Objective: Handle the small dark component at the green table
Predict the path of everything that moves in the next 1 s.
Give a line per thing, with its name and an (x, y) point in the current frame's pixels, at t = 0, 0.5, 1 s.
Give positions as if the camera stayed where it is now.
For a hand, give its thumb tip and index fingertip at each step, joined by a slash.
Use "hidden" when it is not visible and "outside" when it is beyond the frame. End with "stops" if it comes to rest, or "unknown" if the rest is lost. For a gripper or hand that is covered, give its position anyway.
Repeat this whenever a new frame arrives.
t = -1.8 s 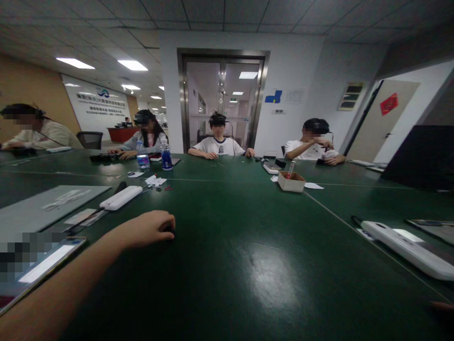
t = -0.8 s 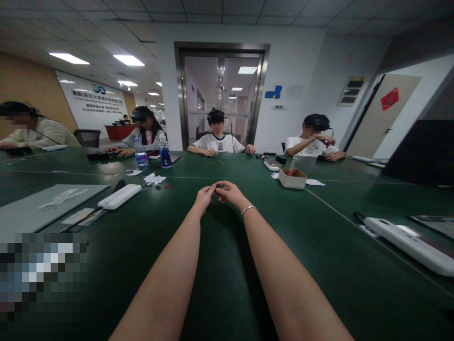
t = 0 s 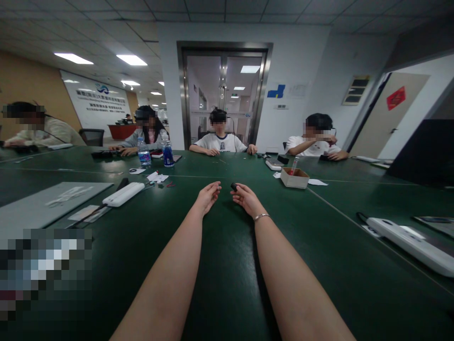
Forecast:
small black component: (233, 187) (223, 190) (224, 192)
right hand: (236, 186)/(235, 185) (225, 191)/(226, 188) (226, 193)/(229, 190)

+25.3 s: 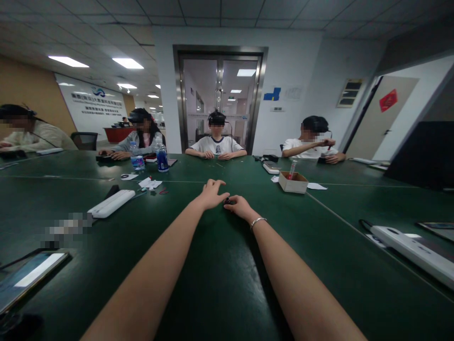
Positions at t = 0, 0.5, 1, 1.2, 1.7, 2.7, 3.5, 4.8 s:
left hand: (226, 194)/(224, 187) (220, 198)/(222, 197) (218, 196)/(220, 195) (218, 197)/(220, 193) (214, 197)/(219, 196) (215, 196)/(216, 199) (217, 195)/(218, 197) (215, 192)/(215, 203)
right hand: (225, 208)/(224, 203) (218, 205)/(216, 204) (217, 206)/(218, 201) (217, 207)/(217, 203) (220, 205)/(218, 199) (221, 202)/(222, 195) stops

